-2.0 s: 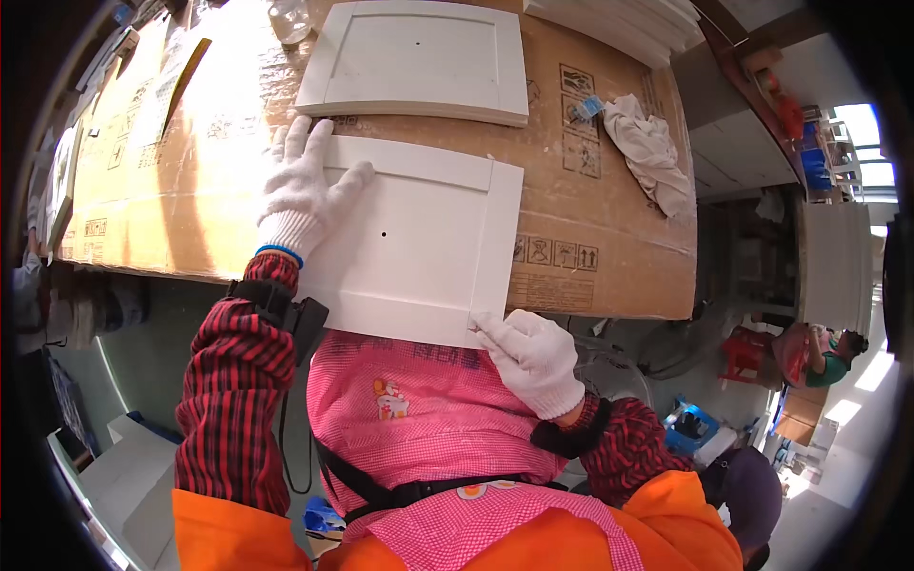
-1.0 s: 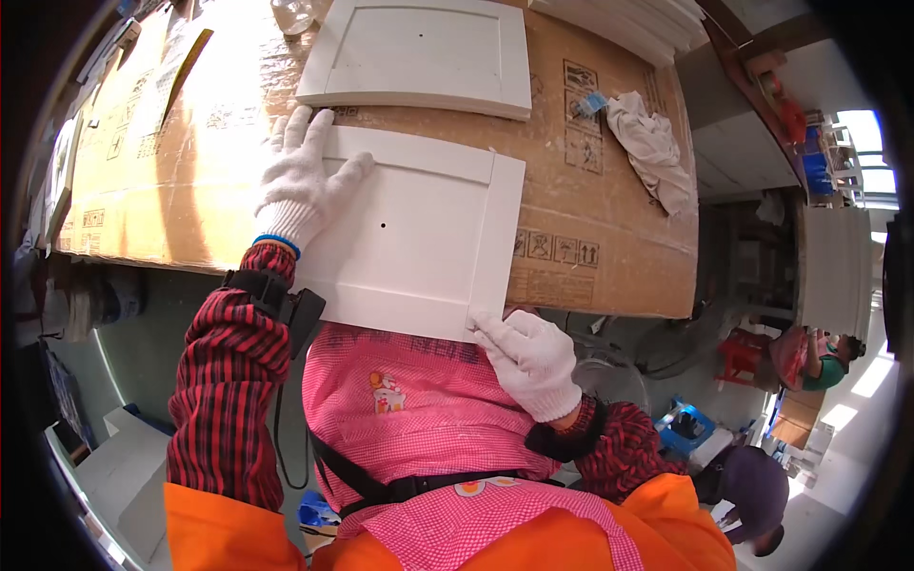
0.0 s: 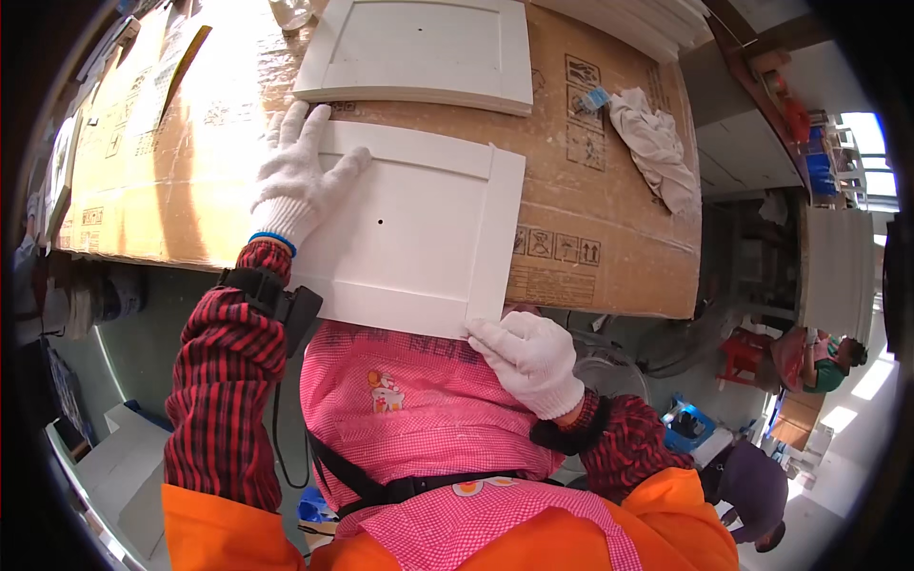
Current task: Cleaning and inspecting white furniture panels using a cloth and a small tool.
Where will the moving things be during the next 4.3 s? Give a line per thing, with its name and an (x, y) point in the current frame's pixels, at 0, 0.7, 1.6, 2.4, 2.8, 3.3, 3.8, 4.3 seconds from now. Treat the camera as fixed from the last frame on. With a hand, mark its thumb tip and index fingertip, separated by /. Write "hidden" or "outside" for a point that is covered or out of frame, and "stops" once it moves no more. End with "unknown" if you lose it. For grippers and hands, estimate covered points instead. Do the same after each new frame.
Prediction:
white framed cabinet door panel: hidden (381, 226) (458, 249) (462, 249) (458, 248) (457, 248) (452, 266) (451, 262)
small scraping tool: (466, 331) (503, 301) (497, 310) (468, 357) (498, 317) (470, 345) (574, 257) (562, 248)
right hand: (477, 344)/(470, 326) (516, 317)/(515, 289) (516, 313)/(513, 293) (493, 354)/(485, 339) (506, 336)/(501, 317) (497, 350)/(486, 330) (577, 271)/(578, 253) (553, 281)/(550, 257)

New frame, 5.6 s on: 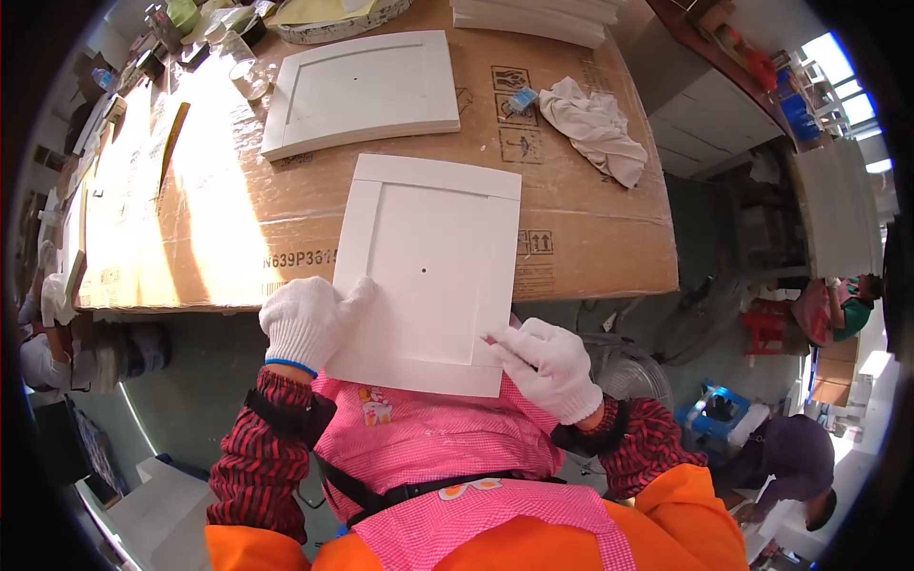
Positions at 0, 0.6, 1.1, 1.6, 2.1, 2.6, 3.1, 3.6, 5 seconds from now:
white framed cabinet door panel: (424, 270) (432, 285) (424, 287) stops
small scraping tool: (487, 338) (548, 347) hidden hidden hidden hidden hidden hidden hidden
left hand: (367, 283)/(327, 317) (386, 324)/(402, 341) (375, 326)/(393, 331) (370, 327)/(388, 328) (371, 327)/(392, 333) (372, 332)/(391, 335) (368, 331)/(389, 332) stops
right hand: (503, 353)/(495, 330) (550, 360)/(551, 344) (551, 358)/(555, 339) (556, 347)/(559, 333) (558, 349)/(561, 336) (560, 348)/(564, 335) (535, 366)/(539, 349) (517, 377)/(519, 364) (566, 363)/(568, 352)

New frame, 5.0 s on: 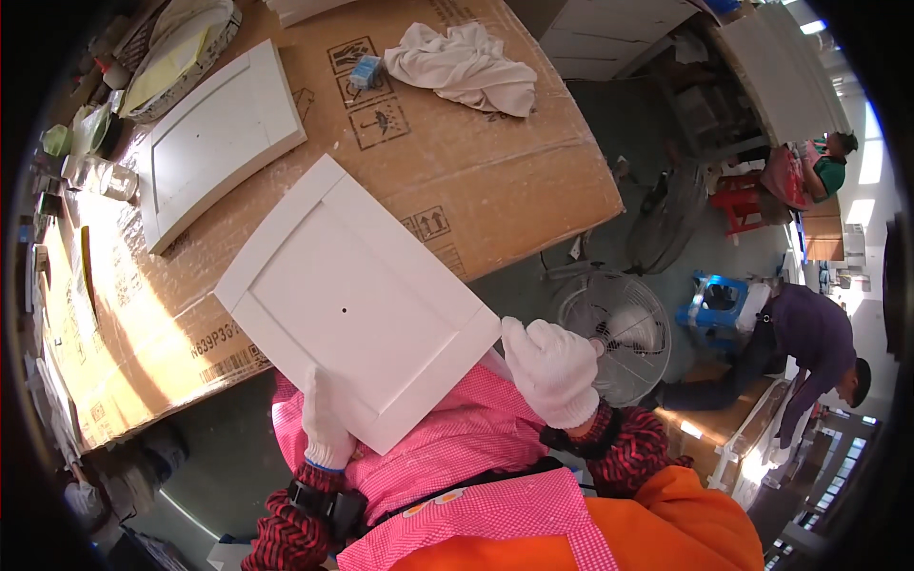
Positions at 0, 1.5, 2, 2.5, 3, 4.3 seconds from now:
white framed cabinet door panel: (344, 310) (347, 310) (348, 307) (352, 308) (316, 296) (317, 298)
small scraping tool: hidden hidden hidden hidden (461, 343) (450, 358)
left hand: (312, 374)/(331, 360) (312, 372)/(334, 364) (315, 372)/(334, 358) (314, 370)/(339, 359) (283, 396)/(306, 378) (297, 398)/(315, 388)
right hand: (514, 338)/(511, 327) (510, 343)/(506, 327) (523, 330)/(521, 312) (520, 333)/(516, 318) (474, 359)/(467, 337) (460, 372)/(449, 351)

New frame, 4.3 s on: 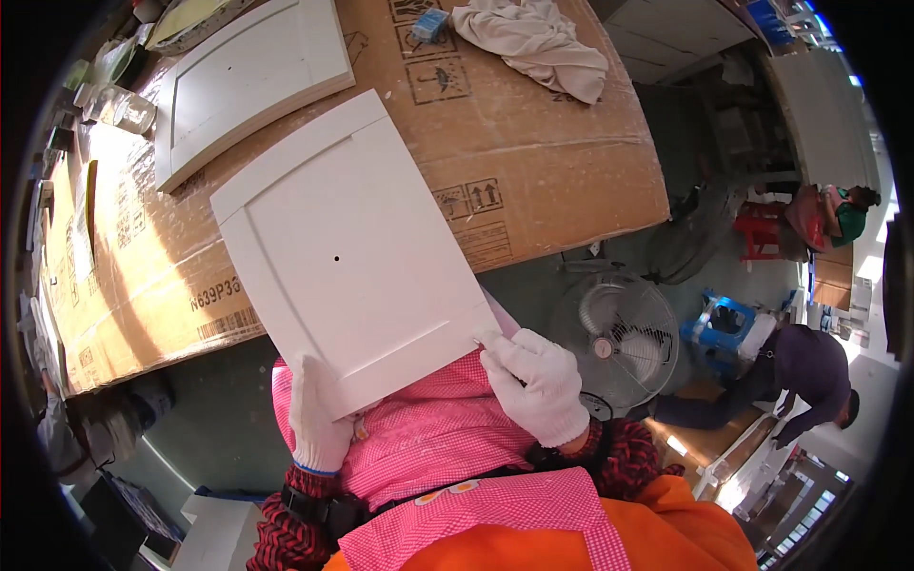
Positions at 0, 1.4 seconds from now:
small scraping tool: (478, 343) (525, 293)
right hand: (487, 358)/(479, 335) (526, 313)/(525, 293)

